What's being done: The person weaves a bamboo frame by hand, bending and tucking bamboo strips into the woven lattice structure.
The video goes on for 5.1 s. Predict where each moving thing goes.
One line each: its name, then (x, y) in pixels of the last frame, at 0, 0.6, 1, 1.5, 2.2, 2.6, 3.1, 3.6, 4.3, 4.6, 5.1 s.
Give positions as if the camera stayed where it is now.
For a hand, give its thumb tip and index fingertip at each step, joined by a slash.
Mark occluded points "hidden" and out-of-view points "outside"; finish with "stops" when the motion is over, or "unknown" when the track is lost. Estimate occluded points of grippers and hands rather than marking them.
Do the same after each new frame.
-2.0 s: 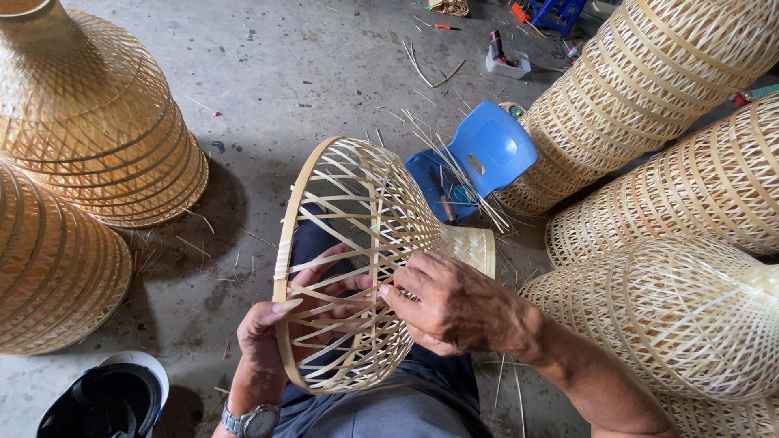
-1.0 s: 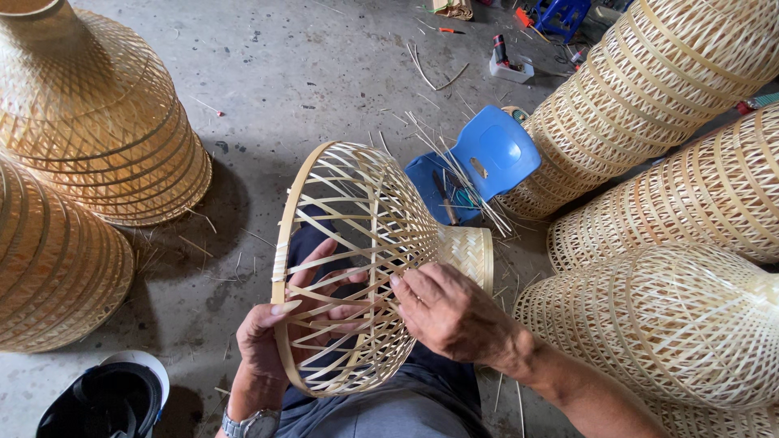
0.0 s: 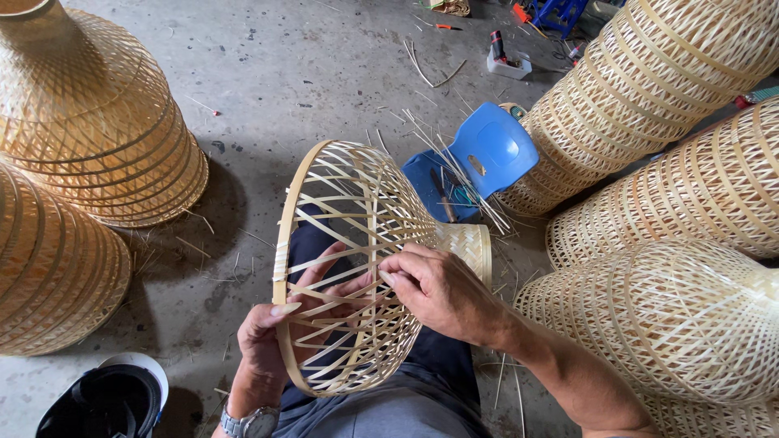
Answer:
left hand: (286, 313)/(344, 248) (284, 316)/(346, 251) (279, 313)/(338, 254) (282, 314)/(340, 255) (285, 302)/(333, 249) (284, 302)/(331, 250) (291, 303)/(329, 261) (291, 290)/(333, 280) (299, 294)/(337, 267) (309, 298)/(351, 248) (311, 301)/(353, 253)
right hand: (387, 276)/(386, 269) (388, 276)/(385, 272) (390, 275)/(387, 273) (387, 284)/(387, 276) (391, 276)/(394, 273) (389, 273)/(394, 272) (396, 271)/(400, 274) (403, 273)/(401, 274) (398, 278)/(399, 276) (401, 278)/(402, 277) (405, 280)/(400, 277)

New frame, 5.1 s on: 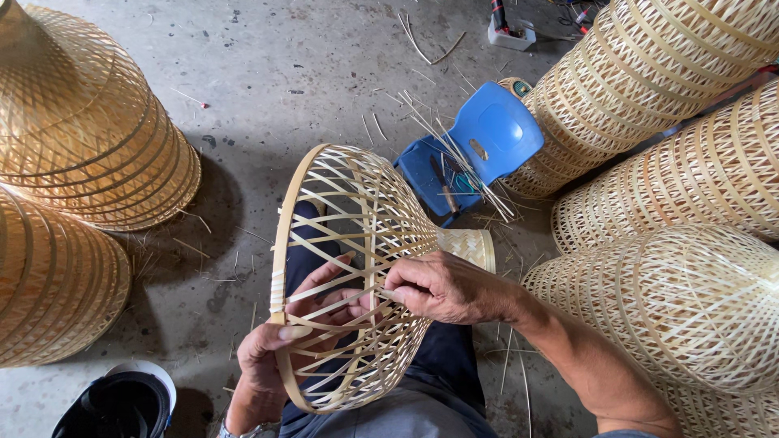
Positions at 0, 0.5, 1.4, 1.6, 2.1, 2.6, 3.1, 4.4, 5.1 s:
left hand: (294, 329)/(342, 264) (287, 325)/(348, 261) (276, 279)/(337, 228) (281, 284)/(340, 231) (290, 306)/(347, 241) (292, 312)/(347, 241) (288, 305)/(345, 244) (293, 312)/(348, 257) (304, 315)/(348, 288)
right hand: (397, 294)/(393, 290) (393, 295)/(382, 283) (392, 275)/(390, 266) (382, 284)/(390, 275) (383, 287)/(396, 284) (375, 288)/(383, 279) (384, 301)/(364, 285) (377, 320)/(381, 283) (384, 286)/(380, 275)

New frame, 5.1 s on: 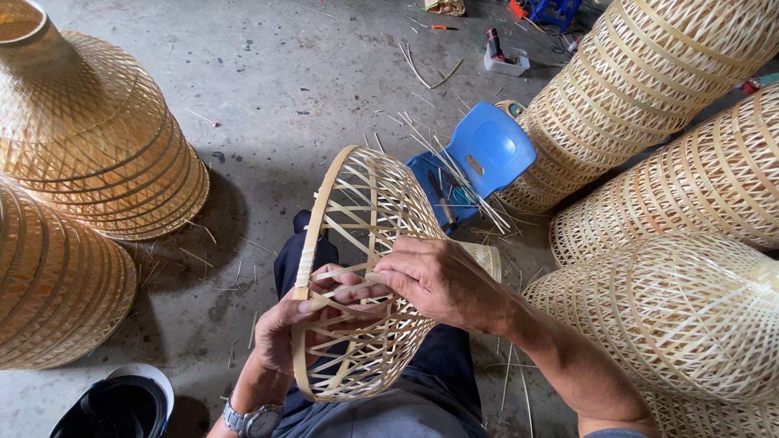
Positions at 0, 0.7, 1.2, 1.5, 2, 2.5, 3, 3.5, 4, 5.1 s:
left hand: (308, 303)/(349, 282) (299, 299)/(347, 249) (304, 302)/(350, 251) (297, 297)/(347, 273) (303, 306)/(344, 276) (307, 309)/(342, 287) (301, 314)/(350, 286) (303, 317)/(352, 276) (304, 283)/(352, 263) (329, 291)/(319, 256)
right hand: (382, 279)/(378, 270) (392, 295)/(396, 284) (403, 291)/(403, 280) (401, 281)/(398, 271) (382, 287)/(383, 280) (369, 284)/(380, 285) (366, 276)/(377, 279) (358, 262)/(369, 266) (373, 289)/(364, 271) (375, 282)/(381, 275)

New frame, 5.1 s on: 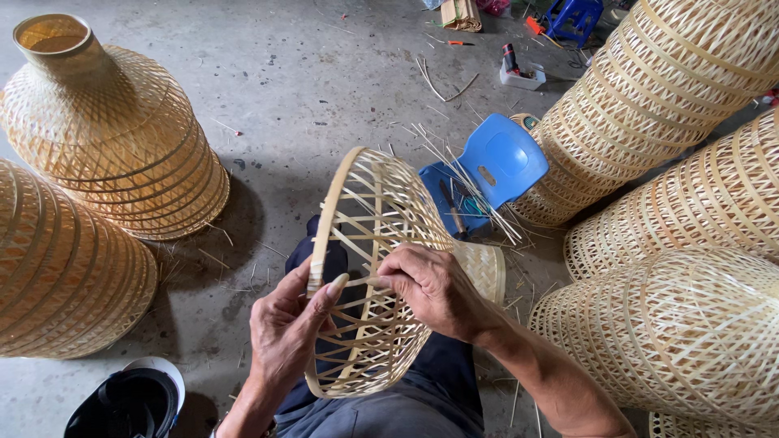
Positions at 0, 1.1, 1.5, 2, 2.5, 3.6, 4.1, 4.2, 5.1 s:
open-weave bamboo lampshade frame: (394, 270) (376, 264) (375, 267) (380, 270) (383, 266) (389, 258) (395, 262) stops
left hand: (334, 288)/(327, 254) (302, 257)/(311, 240) (293, 261)/(297, 229) (304, 255)/(295, 226) (313, 256)/(304, 224) (306, 265)/(317, 233) (323, 270)/(327, 236) stops
right hand: (379, 281)/(384, 274) (372, 305)/(387, 280) (365, 311)/(378, 279) (365, 318)/(377, 291) (382, 293)/(382, 274) (352, 270)/(338, 247) (357, 272)/(349, 255) (357, 274)/(352, 256) (358, 283)/(353, 268)

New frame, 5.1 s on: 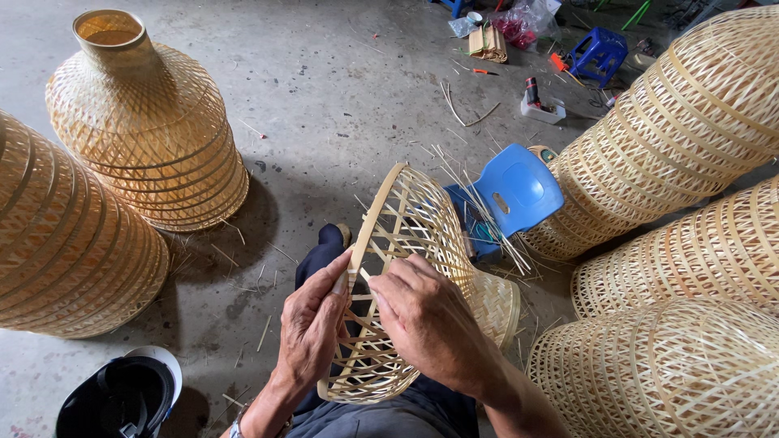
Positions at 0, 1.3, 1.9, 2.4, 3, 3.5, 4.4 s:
open-weave bamboo lampshade frame: (414, 286) (411, 290) (415, 297) (424, 302) (422, 304) (420, 302) (414, 297)
left hand: (342, 285)/(348, 252) (336, 287)/(342, 254) (333, 289)/(340, 254) (339, 293)/(333, 280) (329, 291)/(330, 288) (323, 288)/(329, 279) (318, 288)/(334, 267)
right hand: (376, 299)/(373, 284) (366, 283)/(376, 296) (367, 282)/(375, 298) (359, 285)/(368, 301) (352, 290)/(361, 305) (347, 288)/(359, 302) (350, 283)/(355, 288)

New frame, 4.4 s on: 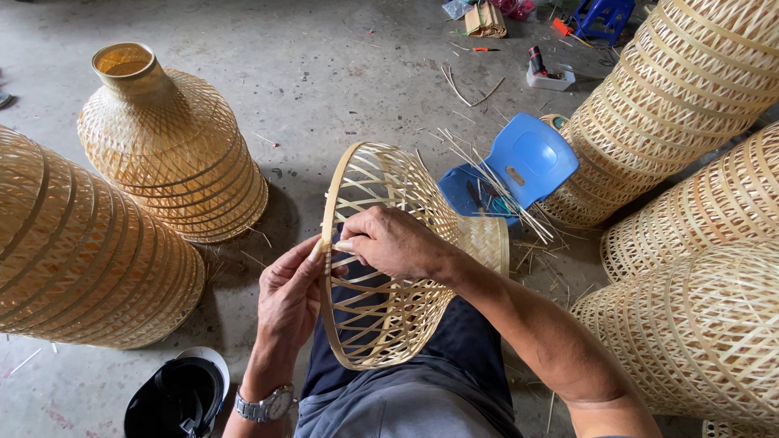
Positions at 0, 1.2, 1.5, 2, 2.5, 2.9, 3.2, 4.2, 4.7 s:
left hand: (315, 254)/(328, 236) (314, 259)/(329, 240) (317, 260)/(331, 241) (318, 264)/(335, 246) (319, 266)/(334, 248) (317, 267)/(332, 248) (318, 268)/(333, 249) (324, 267)/(338, 246) (325, 270)/(336, 247)
right hand: (339, 243)/(348, 250) (348, 249)/(355, 252) stops

